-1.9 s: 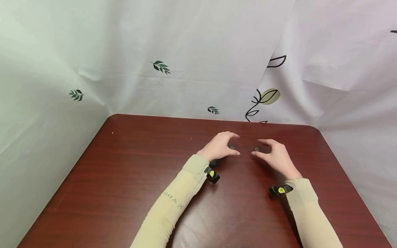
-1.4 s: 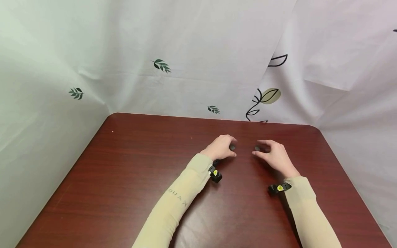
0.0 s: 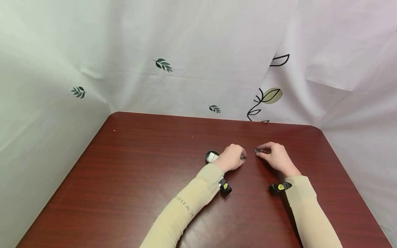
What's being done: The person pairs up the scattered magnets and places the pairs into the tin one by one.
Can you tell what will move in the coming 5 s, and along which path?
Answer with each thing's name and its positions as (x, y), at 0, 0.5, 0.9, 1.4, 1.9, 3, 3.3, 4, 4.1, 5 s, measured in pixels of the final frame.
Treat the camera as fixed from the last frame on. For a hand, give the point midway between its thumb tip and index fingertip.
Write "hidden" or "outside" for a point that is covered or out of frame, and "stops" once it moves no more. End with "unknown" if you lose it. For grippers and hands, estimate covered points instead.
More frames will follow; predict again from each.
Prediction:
small dark round magnet: (244, 159) (244, 161) (244, 161) (247, 160) (250, 160) stops
small dark round magnet: (257, 151) (257, 153) (258, 157) (257, 160) (257, 160) (258, 159) (257, 160) (256, 161) stops
left hand: (244, 160) (246, 162) (244, 162) (247, 161) (250, 159) (252, 160) (252, 160) (250, 160) (249, 159) (230, 145)
right hand: (256, 152) (256, 153) (257, 158) (257, 161) (257, 161) (257, 160) (257, 161) (255, 164) stops

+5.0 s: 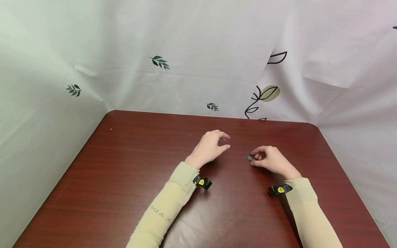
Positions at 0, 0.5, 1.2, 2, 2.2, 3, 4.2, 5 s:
small dark round magnet: (249, 158) (249, 158) (249, 158) (250, 159) (250, 160) (249, 160) (244, 158) (240, 157)
left hand: (228, 143) (212, 141) (208, 152) (211, 157) stops
right hand: (250, 161) (249, 160) (247, 159) (249, 161) (250, 161) (249, 162) (243, 160) (240, 160)

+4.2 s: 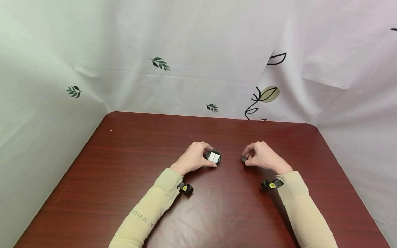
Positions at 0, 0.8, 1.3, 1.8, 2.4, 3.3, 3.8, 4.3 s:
small dark round magnet: (244, 159) (240, 158) (238, 157) (235, 156) (230, 155) (225, 153) (221, 152) (215, 152)
right hand: (244, 161) (240, 160) (238, 158) (234, 158) (229, 156) (223, 155) (220, 156) (213, 154)

